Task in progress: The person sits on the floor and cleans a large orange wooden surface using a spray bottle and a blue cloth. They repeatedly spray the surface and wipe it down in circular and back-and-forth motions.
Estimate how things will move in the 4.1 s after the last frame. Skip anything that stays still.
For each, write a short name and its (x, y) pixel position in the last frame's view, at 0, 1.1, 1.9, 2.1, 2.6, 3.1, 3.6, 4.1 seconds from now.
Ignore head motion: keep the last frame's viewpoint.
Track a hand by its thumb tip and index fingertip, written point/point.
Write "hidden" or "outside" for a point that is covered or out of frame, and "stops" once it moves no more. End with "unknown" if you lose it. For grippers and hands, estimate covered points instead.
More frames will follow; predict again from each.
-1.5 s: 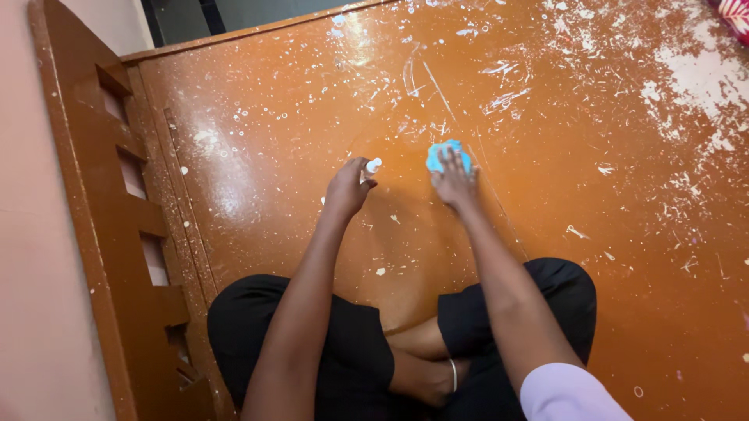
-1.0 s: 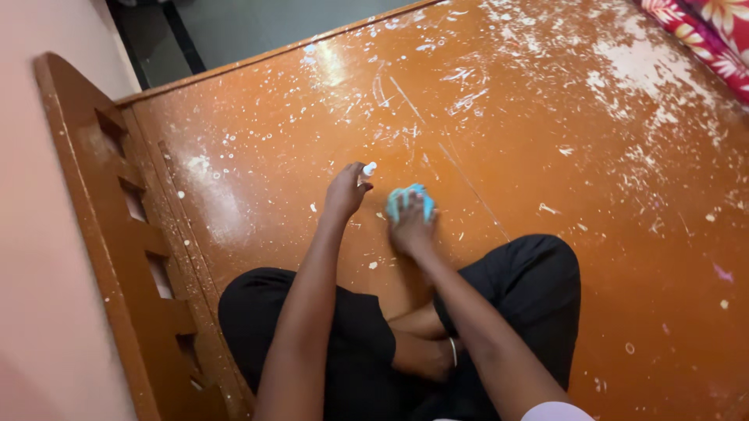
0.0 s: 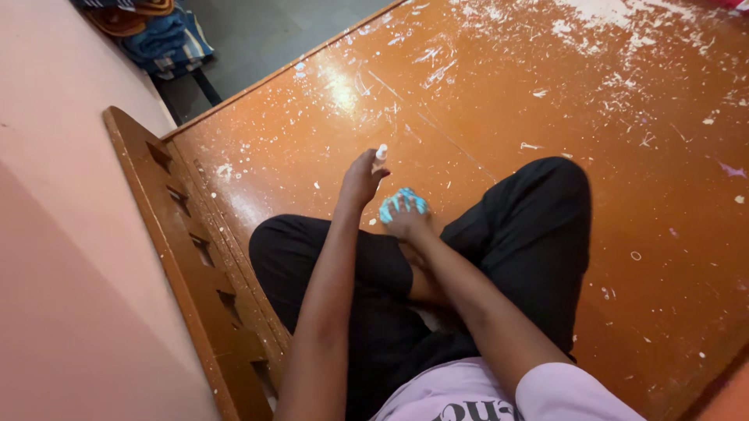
small clear spray bottle with white nozzle: (380, 156) (414, 123) (407, 136) (415, 141) (417, 136) (404, 136) (435, 139) (429, 153)
blue cloth: (403, 207) (445, 178) (466, 182) (486, 191) (388, 195) (459, 154) (514, 155) (454, 129)
left hand: (388, 171)/(378, 154) (428, 143)/(421, 131) (419, 156)/(410, 142) (423, 161)/(415, 147) (423, 154)/(416, 142) (404, 152)/(400, 141) (439, 157)/(432, 147) (435, 171)/(424, 157)
right hand: (383, 220)/(387, 197) (420, 194)/(425, 176) (460, 203)/(452, 182) (483, 220)/(472, 191) (385, 219)/(376, 200) (446, 172)/(446, 160) (491, 163)/(509, 146) (439, 141)/(444, 122)

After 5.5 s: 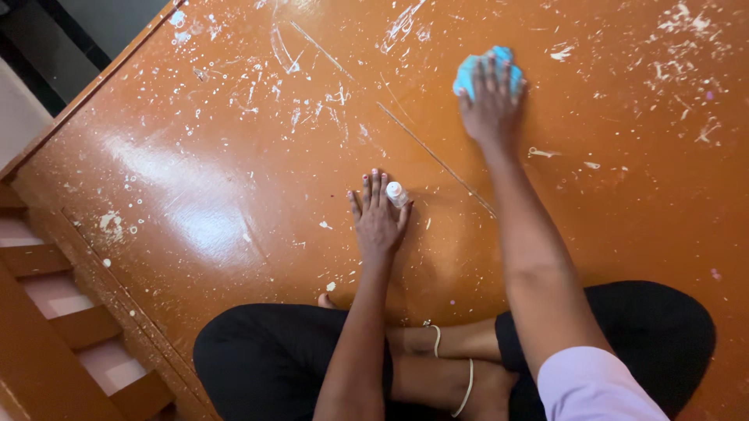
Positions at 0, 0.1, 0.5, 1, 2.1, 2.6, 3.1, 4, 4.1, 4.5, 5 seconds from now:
blue cloth: (488, 75) (514, 86) (495, 147) (575, 163) (517, 80) (460, 168) (450, 99) (480, 187) (444, 205) (539, 209) (544, 147)
right hand: (463, 90)/(480, 61) (488, 96)/(510, 68) (463, 153)/(492, 128) (542, 160)/(577, 142) (486, 93)/(508, 62) (433, 186)/(448, 156) (427, 120)/(436, 88) (454, 200)/(473, 173) (423, 222)/(432, 191) (506, 204)/(543, 188) (510, 148)/(541, 126)

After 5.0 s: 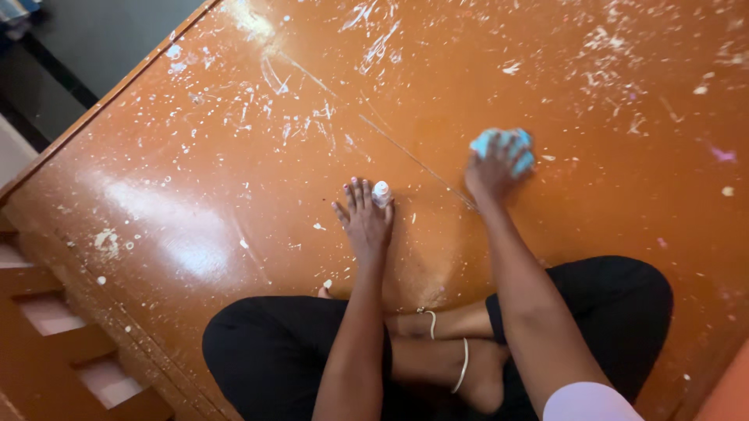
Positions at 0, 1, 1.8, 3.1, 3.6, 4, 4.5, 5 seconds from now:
blue cloth: (503, 152) (484, 77) (402, 216) (406, 177) (372, 186) (452, 178) (349, 161) (431, 77)
left hand: (390, 202)/(362, 182) (372, 201)/(343, 184) (368, 198)/(339, 185) (349, 203)/(313, 195) (353, 200)/(319, 193) (350, 202)/(317, 194) (348, 205)/(317, 197) (341, 202)/(310, 192)
right hand: (474, 154)/(498, 135) (463, 85)/(476, 61) (392, 240)/(386, 211) (400, 201)/(387, 177) (364, 218)/(354, 193) (445, 202)/(434, 174) (340, 184)/(330, 160) (416, 95)/(421, 69)

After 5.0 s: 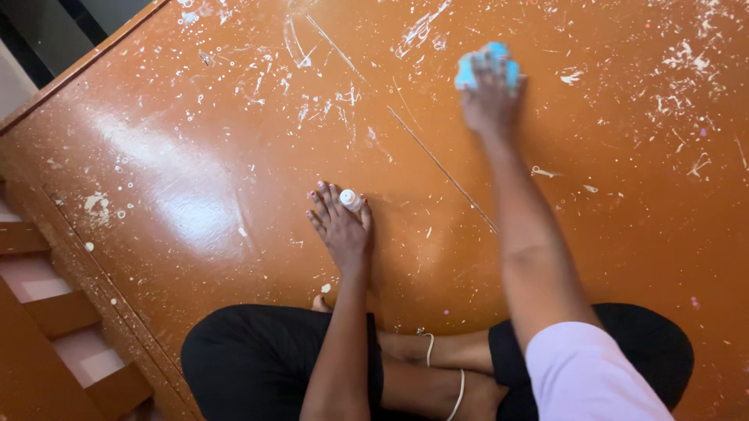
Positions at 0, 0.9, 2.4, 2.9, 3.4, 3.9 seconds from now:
blue cloth: (488, 70) (397, 182) (390, 103) (499, 70) (451, 171) (492, 198)
left hand: (363, 203)/(329, 185) (367, 200)/(334, 185) (391, 180)/(359, 156) (391, 176)/(358, 153) (405, 175)/(366, 150) (412, 175)/(390, 150)
right hand: (466, 88)/(477, 58) (375, 204)/(378, 173) (378, 125)/(373, 93) (476, 83)/(492, 51) (427, 185)/(440, 155) (466, 206)/(490, 179)

